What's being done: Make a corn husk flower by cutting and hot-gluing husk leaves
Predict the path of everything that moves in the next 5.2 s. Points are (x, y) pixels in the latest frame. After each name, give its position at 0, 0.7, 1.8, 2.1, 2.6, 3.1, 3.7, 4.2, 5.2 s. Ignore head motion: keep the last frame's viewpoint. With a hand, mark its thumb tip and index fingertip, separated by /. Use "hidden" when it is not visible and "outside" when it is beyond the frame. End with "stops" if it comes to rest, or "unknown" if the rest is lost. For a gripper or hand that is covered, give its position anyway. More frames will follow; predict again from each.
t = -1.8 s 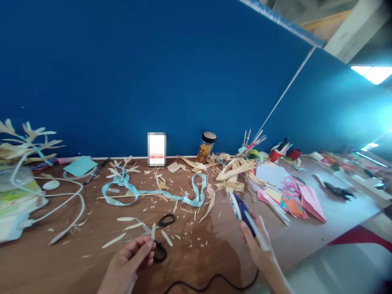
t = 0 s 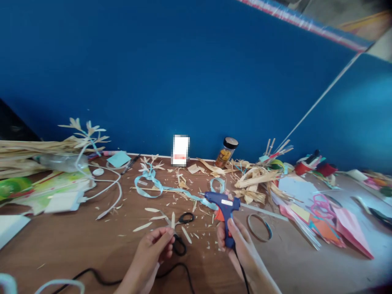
blue hot glue gun: (225, 206) (200, 230) (202, 231) (201, 231) (201, 230) (202, 231) (256, 219) (264, 228) (263, 228)
small corn husk leaf: (173, 220) (172, 214) (173, 213) (176, 212) (177, 212) (177, 212) (178, 207) (176, 208) (171, 212)
left hand: (176, 229)/(174, 234) (173, 221)/(172, 224) (176, 220)/(174, 224) (176, 220)/(175, 224) (177, 220)/(176, 224) (178, 219)/(176, 223) (179, 217)/(177, 218) (177, 217)/(175, 217) (170, 221)/(169, 222)
right hand: (229, 219)/(222, 226) (211, 240)/(204, 258) (211, 241)/(207, 259) (211, 241)/(206, 259) (211, 240)/(207, 258) (212, 241)/(207, 257) (258, 237)/(262, 228) (265, 240)/(272, 237) (195, 231)/(191, 232)

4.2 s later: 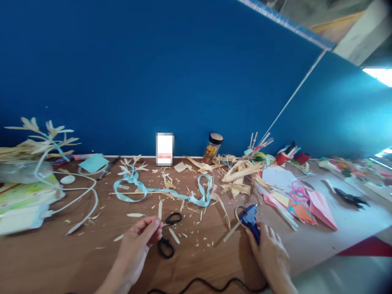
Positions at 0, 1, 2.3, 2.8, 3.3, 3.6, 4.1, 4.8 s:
small corn husk leaf: (160, 210) (155, 216) (170, 205) stops
small corn husk leaf: (174, 236) hidden hidden (176, 206) stops
left hand: (161, 220)/(160, 220) (154, 225)/(154, 226) (172, 213)/(171, 215) (173, 214)/(172, 217) (172, 214)/(172, 217) stops
right hand: (250, 229)/(257, 226) (183, 231)/(179, 232) (174, 206)/(177, 207) (173, 207)/(176, 209) stops

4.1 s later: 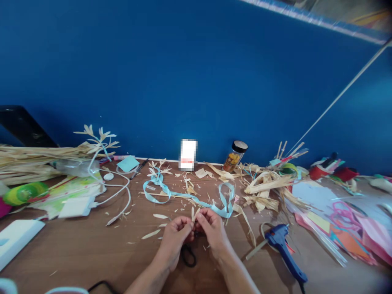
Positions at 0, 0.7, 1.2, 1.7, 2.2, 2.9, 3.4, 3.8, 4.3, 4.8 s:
blue hot glue gun: (279, 238) (279, 238) (279, 238) (279, 238) (279, 238) (279, 238) (279, 238) (279, 238) (279, 239) (292, 236)
small corn husk leaf: (193, 213) (194, 214) (192, 215) (192, 214) (193, 214) (191, 212) (129, 208) (166, 204) (185, 212) (187, 214)
small corn husk leaf: (197, 213) (198, 214) (197, 215) (196, 215) (197, 215) (195, 211) (137, 205) (172, 202) (188, 212) (191, 215)
left hand: (196, 221)/(194, 226) (196, 222)/(193, 225) (196, 222)/(194, 226) (195, 221)/(194, 225) (196, 222)/(194, 226) (194, 221)/(192, 221) (139, 219)/(136, 214) (170, 214)/(169, 211) (188, 221)/(186, 218) (189, 226)/(187, 226)
right hand: (198, 213)/(197, 216) (198, 213)/(198, 217) (197, 214)/(197, 218) (197, 214)/(197, 219) (198, 214)/(198, 217) (205, 210)/(201, 215) (187, 242)/(187, 242) (195, 251)/(195, 249) (282, 265)/(281, 257) (299, 259)/(300, 247)

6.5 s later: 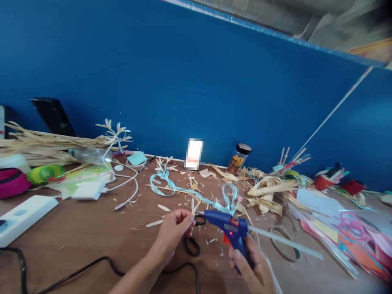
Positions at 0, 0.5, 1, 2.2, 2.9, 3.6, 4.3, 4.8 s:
blue hot glue gun: (232, 228) (240, 236) (263, 234) hidden (238, 233) (290, 245) (291, 252) (291, 252)
small corn husk leaf: (193, 207) (193, 207) (177, 197) (190, 203) (194, 207) (191, 204) (180, 196) (167, 244)
small corn husk leaf: (197, 206) (197, 206) (181, 195) (194, 202) (198, 206) (196, 203) (185, 195) (174, 240)
left hand: (196, 214)/(193, 221) (196, 215)/(193, 220) (182, 204)/(181, 206) (193, 212)/(191, 216) (195, 215)/(193, 220) (195, 215)/(192, 218) (187, 209)/(184, 211) (173, 256)/(169, 261)
right hand: (235, 248)/(231, 238) (249, 252)/(241, 241) (269, 254)/(258, 250) unknown

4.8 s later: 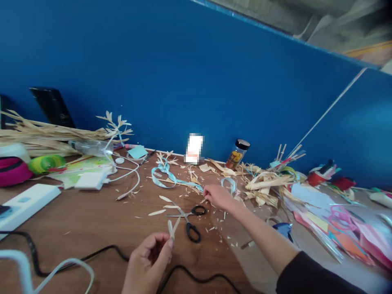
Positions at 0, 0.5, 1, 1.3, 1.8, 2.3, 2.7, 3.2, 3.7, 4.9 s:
small corn husk leaf: (170, 229) (173, 235) (181, 228) (189, 231) (191, 235) (191, 234) (187, 229) (193, 232) (193, 232) (193, 237)
small corn husk leaf: (176, 225) (179, 231) (187, 227) (195, 229) (197, 234) (197, 231) (193, 227) (198, 230) (198, 230) (198, 233)
tiny husk sliver: hidden (206, 190) (214, 231) (200, 249) (199, 250) (200, 245) (201, 241) (202, 242) (203, 242) hidden
left hand: (176, 239)/(172, 244) (178, 246)/(174, 250) (191, 245)/(186, 248) (201, 249)/(196, 249) (199, 244)/(196, 247) (202, 244)/(196, 243) (201, 242)/(193, 241) (203, 244)/(197, 247) (204, 245)/(197, 247) (201, 246)/(196, 252)
right hand: (204, 197)/(204, 192) (209, 189)/(206, 190) (224, 231)/(219, 237) (211, 245)/(206, 253) (207, 252)/(202, 250) (201, 245)/(200, 246) (207, 235)/(204, 239) (207, 237)/(208, 234) (207, 238)/(207, 232) (201, 244)/(208, 238)

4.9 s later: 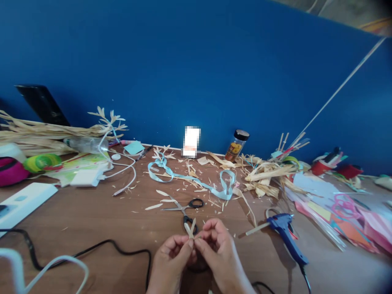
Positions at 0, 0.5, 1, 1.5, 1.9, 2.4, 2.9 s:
small corn husk leaf: (188, 229) (186, 226) (184, 224) (188, 225) (193, 228) (196, 227) (199, 223)
small corn husk leaf: (193, 226) (191, 223) (189, 222) (193, 222) (198, 226) (202, 226) (205, 222)
tiny husk sliver: hidden (195, 235) (208, 222) hidden hidden hidden hidden
left hand: (195, 239)/(192, 244) (194, 236)/(189, 240) (195, 240)/(188, 242) (197, 239)/(193, 242) (198, 240)/(195, 248) (201, 240)/(199, 244) (209, 240)/(202, 237)
right hand: (196, 237)/(203, 231) (200, 230)/(206, 224) (215, 221)/(213, 215) (206, 231)/(201, 235) (199, 236)/(200, 244) (203, 236)/(203, 246) (271, 237)/(270, 230)

